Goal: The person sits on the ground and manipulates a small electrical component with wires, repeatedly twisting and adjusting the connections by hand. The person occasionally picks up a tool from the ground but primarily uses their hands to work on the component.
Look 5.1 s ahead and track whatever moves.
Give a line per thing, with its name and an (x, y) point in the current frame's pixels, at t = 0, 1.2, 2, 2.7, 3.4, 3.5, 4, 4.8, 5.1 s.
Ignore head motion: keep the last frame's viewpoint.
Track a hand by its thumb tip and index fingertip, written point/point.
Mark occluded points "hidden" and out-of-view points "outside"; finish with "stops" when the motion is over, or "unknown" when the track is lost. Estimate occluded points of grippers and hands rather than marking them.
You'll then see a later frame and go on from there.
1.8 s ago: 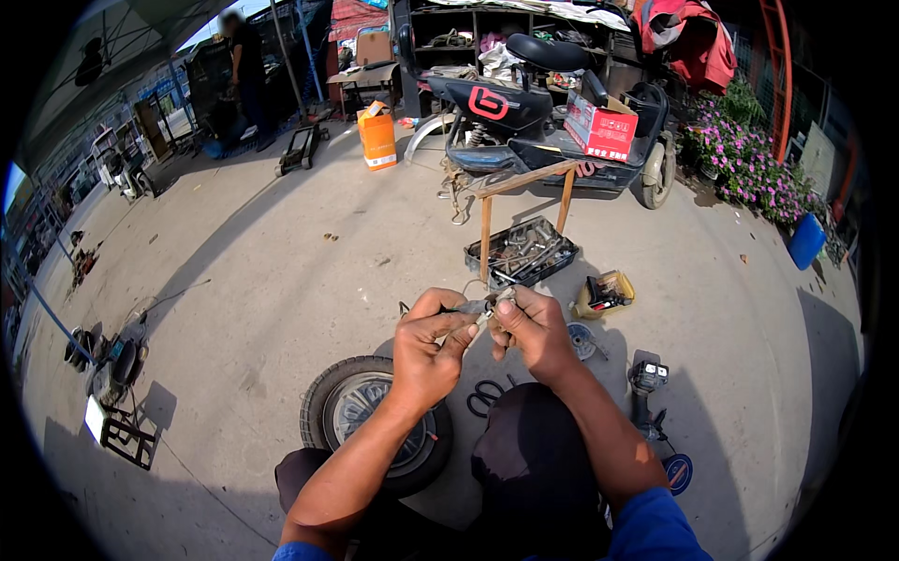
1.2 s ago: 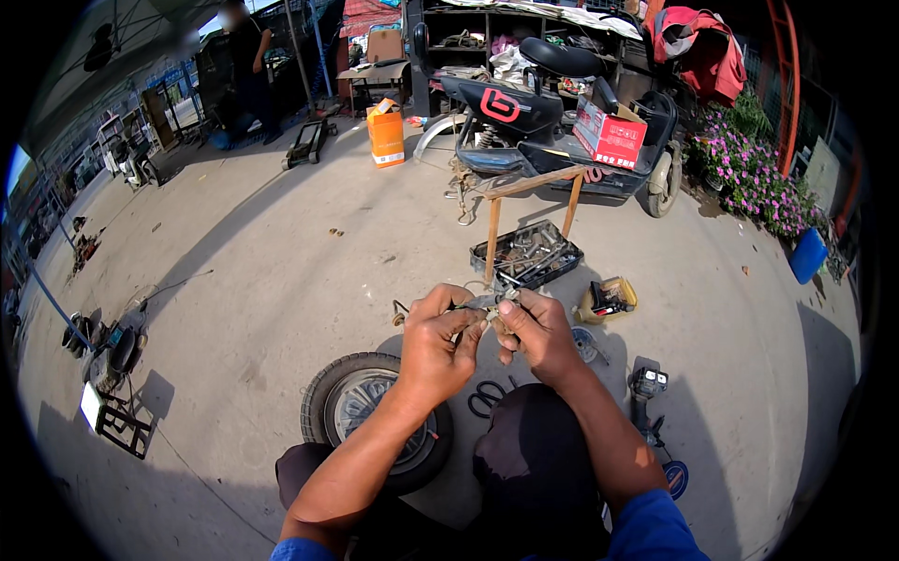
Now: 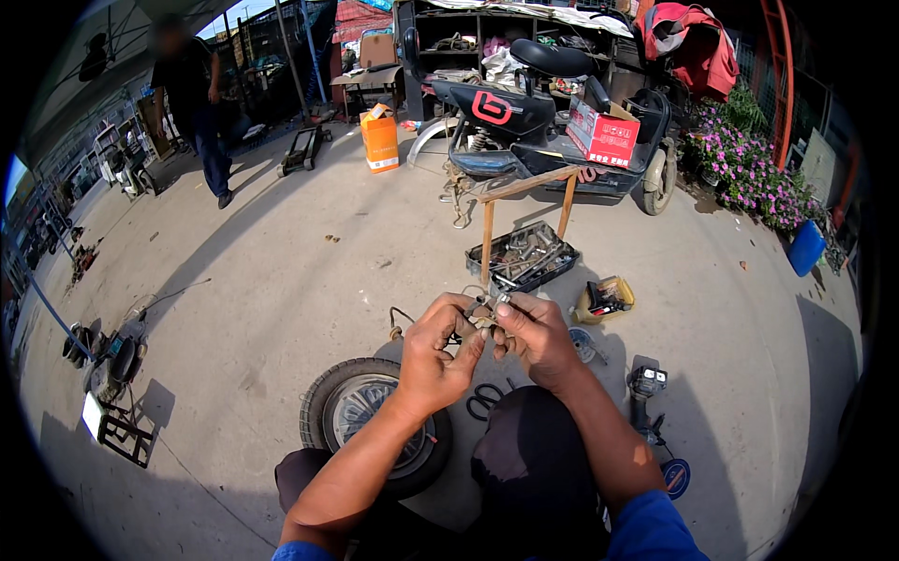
left hand: (484, 331)/(468, 339) (479, 332)/(461, 336) (482, 334)/(471, 330) (472, 308)/(471, 328) (459, 304)/(456, 316) (465, 309)/(461, 319) (486, 322)/(474, 330) (475, 308)/(489, 316) (492, 324)/(489, 347)
right hand: (501, 306)/(484, 312) (506, 307)/(488, 310) (503, 316)/(497, 306) (501, 322)/(500, 310) (488, 330)/(487, 315) (489, 326)/(485, 314) (499, 309)/(494, 312) (521, 291)/(511, 300) (512, 296)/(504, 304)

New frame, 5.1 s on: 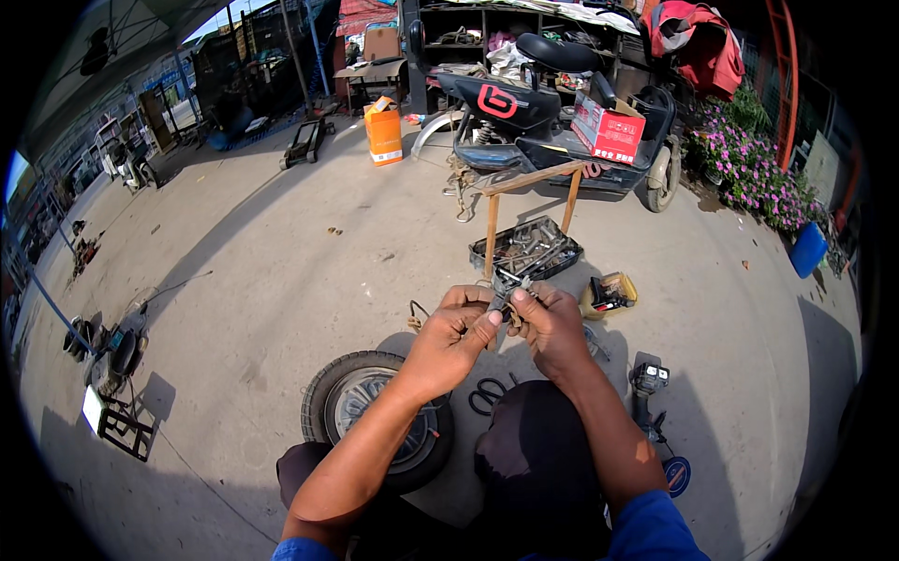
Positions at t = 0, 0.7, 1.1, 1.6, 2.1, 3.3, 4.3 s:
motor cable with wire connectors: (504, 300) (506, 311) (502, 310) (502, 309) (498, 308) (498, 323) (495, 308)
left hand: (499, 317)/(495, 340) (501, 331)/(487, 345) (500, 322)/(484, 337) (500, 322)/(496, 329) (491, 323)/(484, 323) (496, 329)/(483, 321) (496, 325)/(480, 309)
right hand: (518, 289)/(509, 298) (515, 289)/(506, 302) (508, 298)/(503, 304) (512, 303)/(507, 305) (507, 309)/(500, 307) (503, 305)/(499, 310) (501, 312)/(502, 303)

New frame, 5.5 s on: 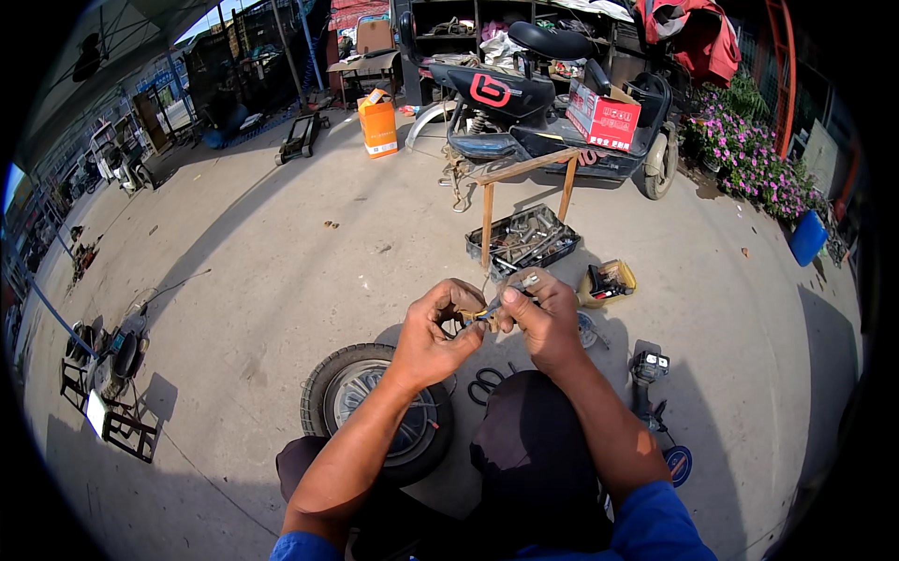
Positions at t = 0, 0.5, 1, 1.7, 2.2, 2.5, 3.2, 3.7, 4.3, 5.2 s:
motor cable with wire connectors: (490, 307) (494, 302) (507, 293) (515, 295) (511, 305) (505, 295) (507, 305) (493, 322) (474, 314) (465, 305)
small metal washer: hidden hidden hidden hidden hidden hidden (617, 399) (617, 399) (597, 412) (596, 414)
left hand: (485, 328)/(473, 315) (477, 327)/(469, 313) (465, 340)/(471, 323) (500, 334)/(494, 283) (502, 314)/(495, 322) (496, 306)/(495, 301) (504, 315)/(497, 319) (499, 332)/(486, 340) (473, 318)/(464, 332) (471, 309)/(461, 324)
right hand: (507, 290)/(505, 296) (518, 283)/(514, 287) (553, 268)/(544, 272) (535, 282)/(531, 282) (528, 286)/(514, 291) (519, 326)/(523, 273) (526, 310)/(516, 289) (507, 321)/(496, 306) (602, 414)/(601, 408) (594, 418)/(601, 410)

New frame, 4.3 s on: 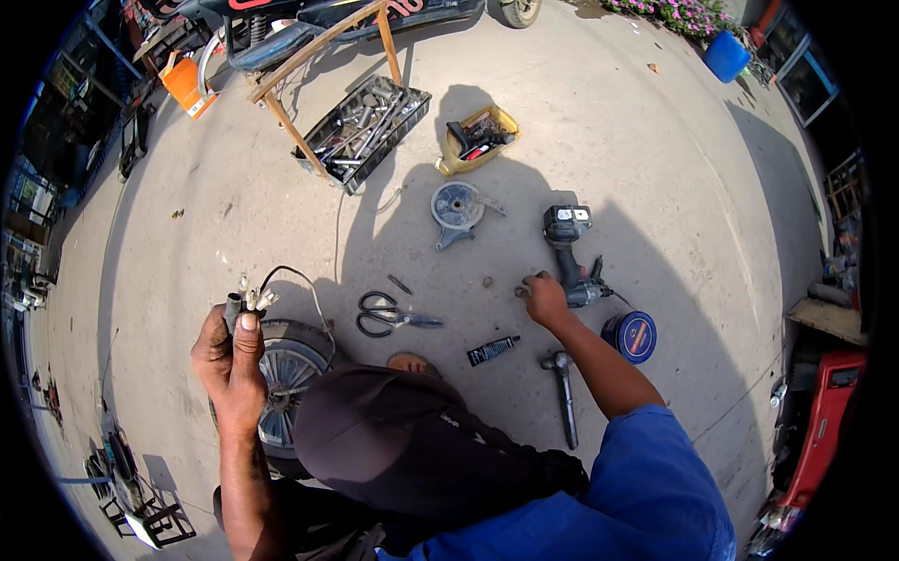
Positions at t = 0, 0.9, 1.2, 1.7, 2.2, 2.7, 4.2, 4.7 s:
motor cable with wire connectors: (249, 302) (232, 299) (240, 288) (226, 281) (224, 281) (237, 282) (243, 289) (248, 288)
small metal washer: (521, 292) (522, 291) (494, 282) (314, 277) (226, 288) (234, 291) (230, 303) (249, 293)
left hand: (246, 312)/(253, 327) (234, 306)/(244, 320) (246, 295)/(253, 305) (232, 287)/(237, 300) (233, 289)/(237, 292) (247, 293)/(246, 308) (253, 299)/(253, 302) (245, 301)/(254, 301)
right hand: (528, 292)/(525, 284) (521, 296)/(526, 285) (495, 284)/(498, 279) (334, 265)/(326, 251) (257, 265)/(247, 247) (264, 259)/(252, 251) (260, 297)/(258, 279) (279, 275)/(275, 259)

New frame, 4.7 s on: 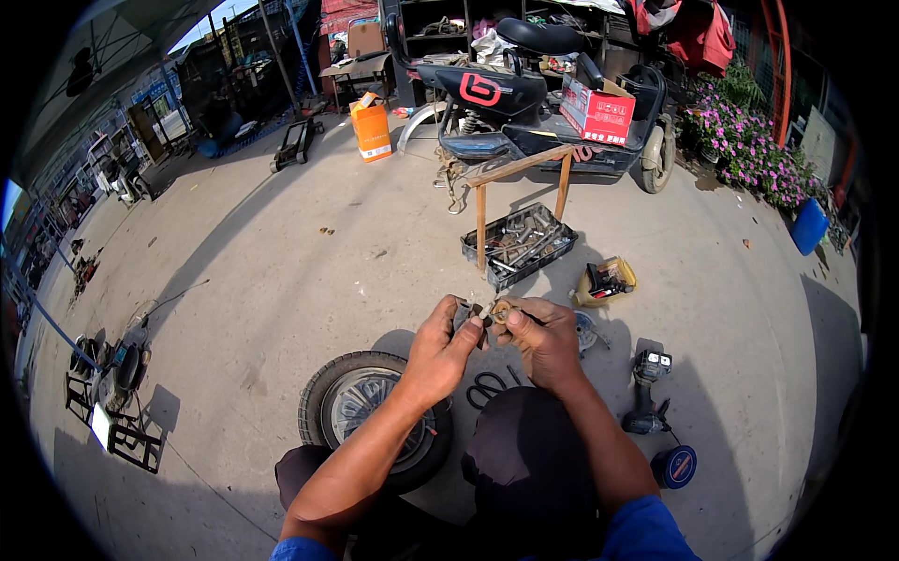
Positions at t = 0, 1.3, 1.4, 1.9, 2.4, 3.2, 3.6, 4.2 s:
motor cable with wire connectors: (478, 311) (480, 314) (480, 314) (477, 320) (478, 322) (484, 326) (484, 326) (489, 332)
small metal washer: (500, 311) (493, 315) (493, 315) (487, 320) (485, 323) (494, 324) stops
left hand: (478, 317)/(474, 322) (478, 329)/(467, 324) (478, 328)/(466, 325) (477, 330)/(464, 328) (480, 331)/(463, 333) (481, 336)/(466, 334) (478, 338)/(472, 328) (482, 344)/(473, 338)

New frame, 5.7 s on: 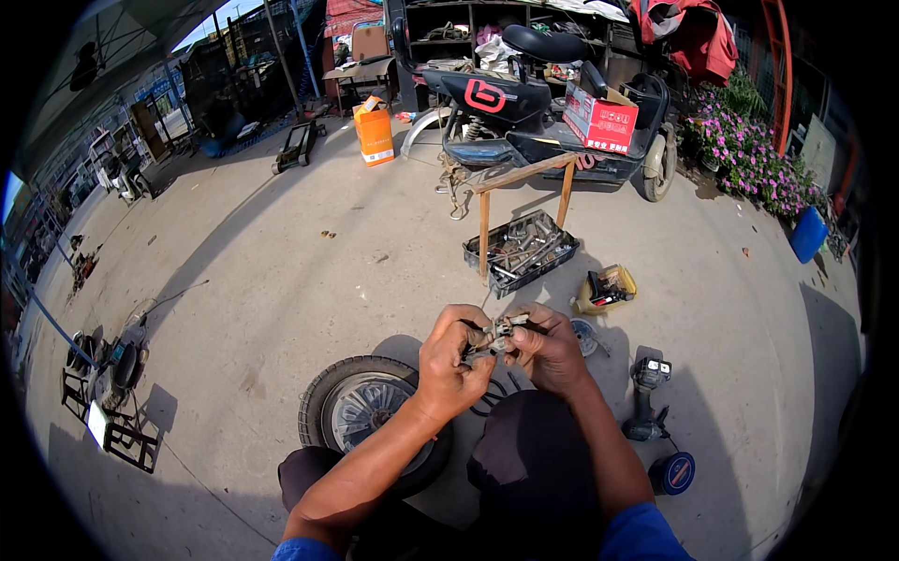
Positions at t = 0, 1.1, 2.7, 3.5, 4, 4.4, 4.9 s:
motor cable with wire connectors: (493, 338) (496, 336) hidden hidden (444, 275) (413, 296) (416, 297)
small metal washer: (501, 330) (502, 327) hidden hidden hidden (414, 295) (425, 290)
left hand: (489, 348)/(477, 346) (482, 347)/(479, 341) (424, 279)/(388, 255) (427, 284)/(410, 262) (433, 295)/(422, 285) (416, 304)/(413, 301) (416, 301)/(408, 303)

